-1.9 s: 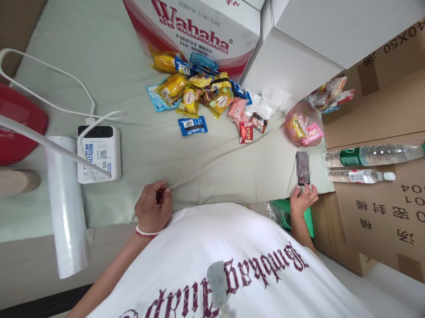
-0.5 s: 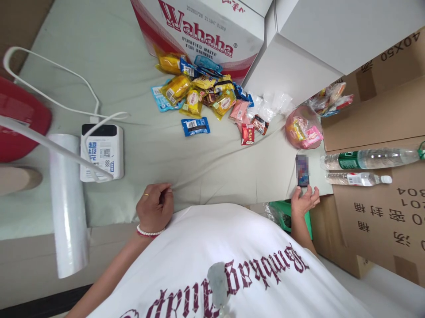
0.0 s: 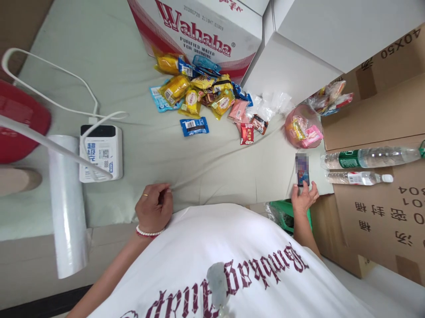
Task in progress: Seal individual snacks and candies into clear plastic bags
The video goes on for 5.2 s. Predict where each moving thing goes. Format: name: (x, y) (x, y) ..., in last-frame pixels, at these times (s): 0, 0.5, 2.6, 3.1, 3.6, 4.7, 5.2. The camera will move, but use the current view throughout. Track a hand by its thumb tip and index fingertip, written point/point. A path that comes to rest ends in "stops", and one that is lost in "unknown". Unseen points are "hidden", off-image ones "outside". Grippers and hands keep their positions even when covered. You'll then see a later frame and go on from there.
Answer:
left hand: (168, 191)/(170, 187) (168, 191)/(171, 187) (167, 174)/(168, 173) (168, 174)/(169, 174) (168, 175)/(170, 174) (251, 116)/(255, 113) (255, 117)/(253, 119)
right hand: (295, 186)/(303, 181) (298, 185)/(304, 182) (293, 162)/(303, 167) (293, 161)/(301, 164) stops

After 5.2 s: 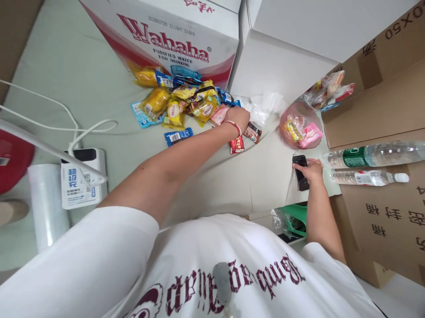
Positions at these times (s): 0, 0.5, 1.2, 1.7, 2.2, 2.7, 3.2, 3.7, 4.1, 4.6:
clear plastic bag: (254, 113) (229, 155) (207, 190) (211, 190) (211, 189) (218, 192) (232, 167) (241, 166) (233, 166) (222, 159)
small folded clear plastic bag: hidden hidden hidden hidden hidden hidden (177, 194) (178, 193) (178, 198) (178, 206)
left hand: (247, 121)/(245, 122) (221, 152)/(222, 154) (196, 190)/(200, 190) (201, 191)/(205, 192) (200, 191)/(204, 191) (206, 192)/(210, 193) (189, 181)/(184, 182) (202, 182)/(202, 174) (219, 157)/(217, 163) (200, 156)/(197, 162)

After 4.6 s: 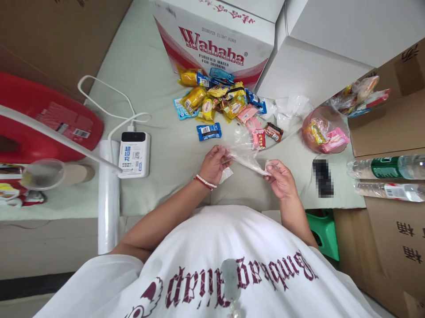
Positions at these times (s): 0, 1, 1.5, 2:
clear plastic bag: (246, 152) (238, 158) (235, 160) (237, 153)
right hand: (266, 167)/(267, 166) (247, 167)/(247, 166) (243, 168)/(244, 168) (268, 153)/(269, 159)

